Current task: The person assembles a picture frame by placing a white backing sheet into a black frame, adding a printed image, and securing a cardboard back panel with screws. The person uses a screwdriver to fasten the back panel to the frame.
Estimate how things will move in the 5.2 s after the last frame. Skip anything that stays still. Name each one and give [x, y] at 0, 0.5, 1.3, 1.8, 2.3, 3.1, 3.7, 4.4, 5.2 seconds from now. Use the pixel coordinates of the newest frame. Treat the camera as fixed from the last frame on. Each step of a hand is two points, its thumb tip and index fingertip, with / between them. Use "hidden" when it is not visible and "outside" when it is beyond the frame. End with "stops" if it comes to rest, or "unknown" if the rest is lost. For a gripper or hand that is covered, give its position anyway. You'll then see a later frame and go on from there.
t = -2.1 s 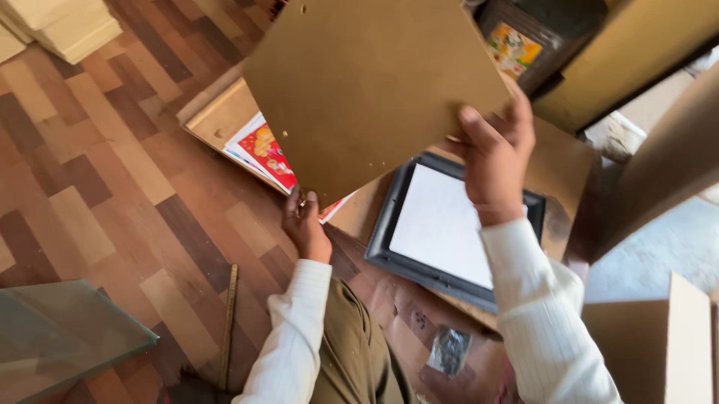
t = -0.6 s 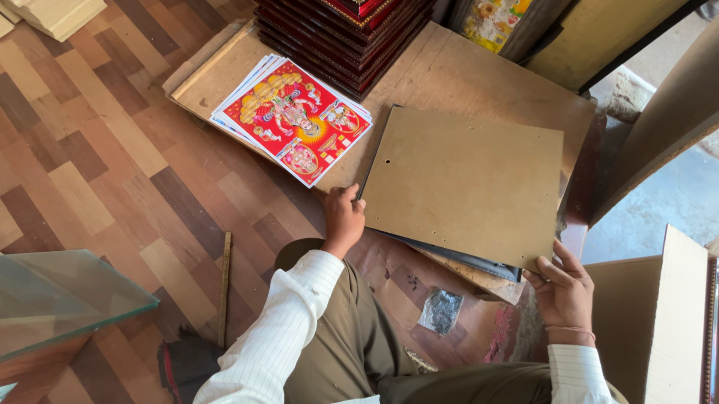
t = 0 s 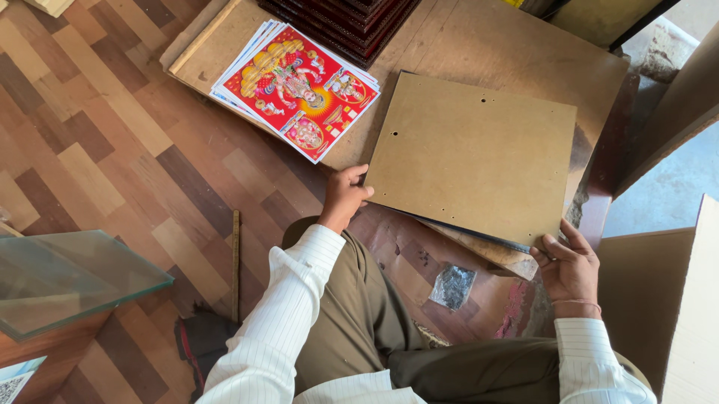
brown backing board: [472, 159] [471, 159] [470, 156] [469, 148] [557, 119] hidden hidden [504, 163] [486, 165]
red and gold picture frame with black back: [466, 230] [471, 163] [471, 156] [470, 148] [560, 119] [578, 306] [573, 291] [506, 164] [487, 165]
blue deity print with white back: hidden hidden hidden hidden hidden [587, 314] [575, 291] hidden hidden
left hand: [371, 189]/[369, 167] [371, 190]/[369, 168] [377, 186]/[370, 167] [411, 137]/[385, 111] [442, 128]/[424, 96] [434, 228]/[433, 225] [389, 229]/[373, 223] [429, 159]/[413, 145] [406, 176]/[391, 157]
right hand: [551, 238]/[556, 217] [544, 237]/[554, 219] [530, 233]/[557, 219] [528, 180]/[549, 184] [632, 213]/[657, 197] outside outside [581, 211]/[595, 220] [575, 265]/[578, 259]

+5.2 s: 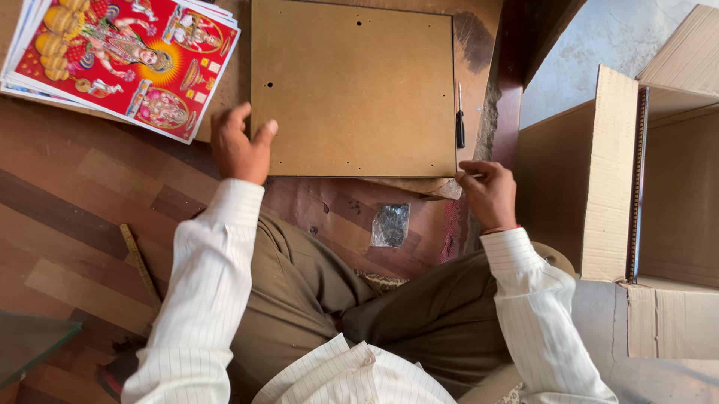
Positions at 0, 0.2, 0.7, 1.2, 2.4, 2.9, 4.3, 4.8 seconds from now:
red and gold picture frame with black back: [353, 92] [354, 92] [356, 89] [357, 88] outside outside [360, 92] [360, 92]
blue deity print with white back: hidden hidden hidden hidden [387, 5] outside hidden hidden
black-handled screwdriver: [460, 118] [460, 118] [460, 118] [460, 118] [460, 118] [460, 118] [460, 118] [487, 88]
left hand: [272, 127]/[248, 109] [277, 145]/[252, 121] [285, 149]/[258, 121] [287, 150]/[258, 121] outside outside [281, 188]/[273, 141] [259, 102]/[243, 89]
right hand: [461, 172]/[465, 165] [447, 175]/[455, 164] [437, 182]/[447, 169] [450, 171]/[468, 160] outside outside [466, 133]/[480, 130] [488, 97]/[494, 88]

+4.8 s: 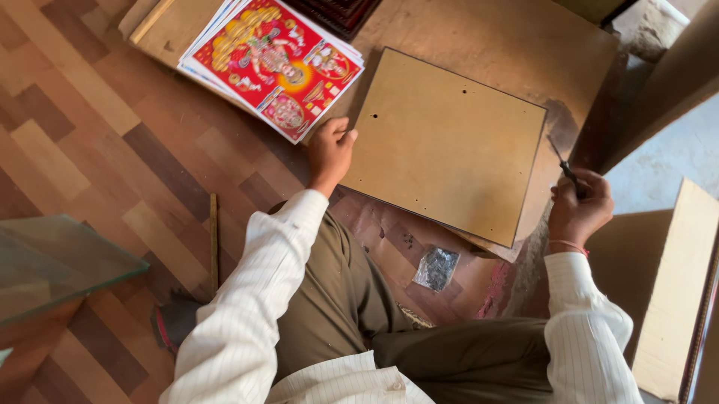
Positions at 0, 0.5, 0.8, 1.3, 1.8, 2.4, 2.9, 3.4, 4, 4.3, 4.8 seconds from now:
brown backing board: [446, 146] [441, 136] [441, 135] [437, 133] [489, 118] [248, 305] [295, 306] stops
black-handled screwdriver: [565, 167] [401, 115] [404, 117] [421, 100] [640, 305] [383, 289] [507, 230] [525, 209] stops
left hand: [359, 126]/[349, 113] [355, 126]/[355, 115] [355, 126]/[354, 117] [378, 122]/[367, 107] [382, 50]/[381, 38] [149, 335]/[152, 318] [312, 160]/[305, 139] [361, 148]/[343, 124] stops
right hand: [564, 176]/[571, 169] [411, 122]/[411, 110] [417, 118]/[414, 114] [448, 97]/[442, 96] [709, 277]/[671, 261] [363, 303]/[360, 300] [486, 226]/[496, 213] [500, 199]/[514, 206] stops

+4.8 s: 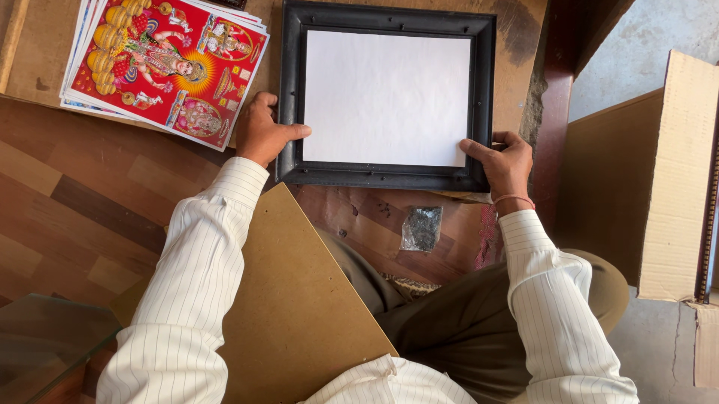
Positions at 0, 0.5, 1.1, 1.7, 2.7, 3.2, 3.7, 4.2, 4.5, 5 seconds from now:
brown backing board: [290, 314] [290, 314] [290, 314] [261, 318] [406, 104] [412, 91] [398, 92] [388, 95] stops
black-handled screwdriver: [499, 146] [499, 145] [500, 145] [375, 290] hidden hidden hidden hidden hidden hidden
left hand: [306, 132]/[275, 102] [307, 132]/[277, 102] [310, 121]/[278, 96] [145, 328]/[120, 339] [293, 95]/[287, 82] [299, 94]/[291, 79] [298, 104]/[284, 85] [296, 106]/[282, 89] [297, 107]/[281, 94] [318, 95]/[278, 73]
right hand: [465, 143]/[484, 139] [464, 145]/[484, 139] [471, 140]/[489, 136] [353, 312]/[346, 298] [520, 127]/[523, 114] [518, 103]/[516, 91] [494, 116]/[498, 109] [482, 130]/[502, 114] [479, 132]/[488, 131] [462, 123]/[477, 116]

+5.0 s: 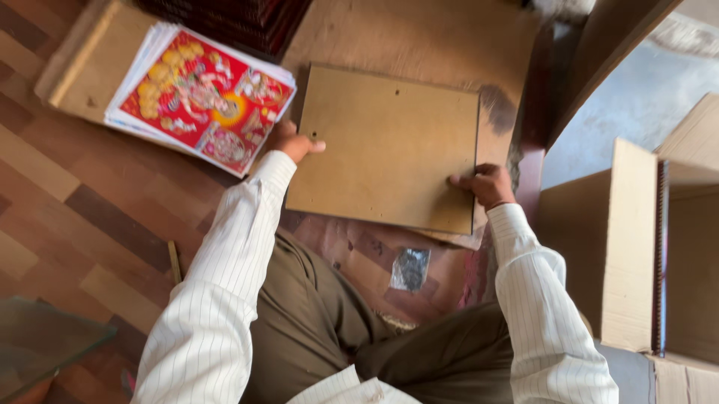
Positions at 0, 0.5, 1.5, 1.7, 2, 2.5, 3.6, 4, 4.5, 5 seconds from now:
brown backing board: [388, 148] hidden hidden hidden hidden [412, 192] [390, 196] stops
red and gold picture frame with black back: [388, 148] [449, 221] [461, 284] [452, 285] [442, 296] [412, 198] [390, 196] stops
blue deity print with white back: hidden [446, 213] [456, 269] [448, 271] [438, 280] hidden hidden hidden hidden hidden
black-handled screwdriver: hidden hidden hidden hidden hidden hidden hidden [431, 296] [412, 314] [390, 335]
left hand: [328, 140]/[296, 119] [290, 150]/[282, 135] [279, 232]/[262, 243] [286, 227]/[273, 237] [286, 232]/[269, 243] [315, 178]/[295, 157] [332, 205]/[318, 190] [368, 255]/[372, 234] [370, 251]/[374, 240] [382, 302]/[383, 293]
right hand: [449, 176]/[462, 173] [584, 205]/[618, 195] [588, 247]/[619, 243] [583, 238]/[612, 235] [565, 239]/[593, 239] [491, 236]/[505, 226] [423, 287]/[417, 284] [377, 280]/[376, 279] [376, 283]/[377, 279] [390, 294]/[392, 290]

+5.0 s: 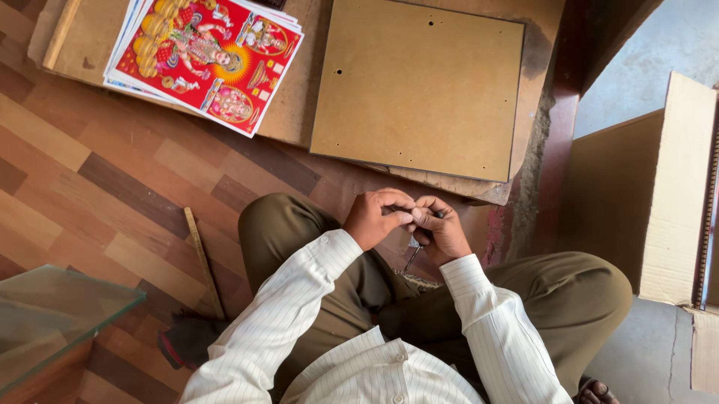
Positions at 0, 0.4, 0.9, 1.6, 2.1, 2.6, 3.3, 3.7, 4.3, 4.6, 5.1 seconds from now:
black-handled screwdriver: [417, 247] [413, 245] [464, 231] [458, 239] [459, 240] [461, 240] [468, 162] [474, 164] [453, 144] [438, 133] [433, 133]
small screw: [412, 210] [406, 212] [382, 158] [388, 156] [390, 155] [393, 151] [399, 151] [409, 151] [414, 147] stops
left hand: [409, 215]/[410, 206] [401, 211]/[402, 206] [380, 159]/[381, 155] [387, 156]/[387, 155] [389, 158]/[389, 154] [392, 152]/[390, 149] [395, 146]/[397, 144] [405, 149]/[404, 147] [410, 147]/[407, 144] stops
right hand: [416, 209]/[417, 207] [413, 208]/[413, 208] [413, 198]/[422, 164] [405, 206]/[415, 169] [405, 207]/[415, 168] [410, 206]/[419, 168] [490, 139]/[492, 110] [475, 156]/[479, 136] [452, 144]/[467, 106] [443, 134]/[447, 101] [436, 133]/[439, 106]

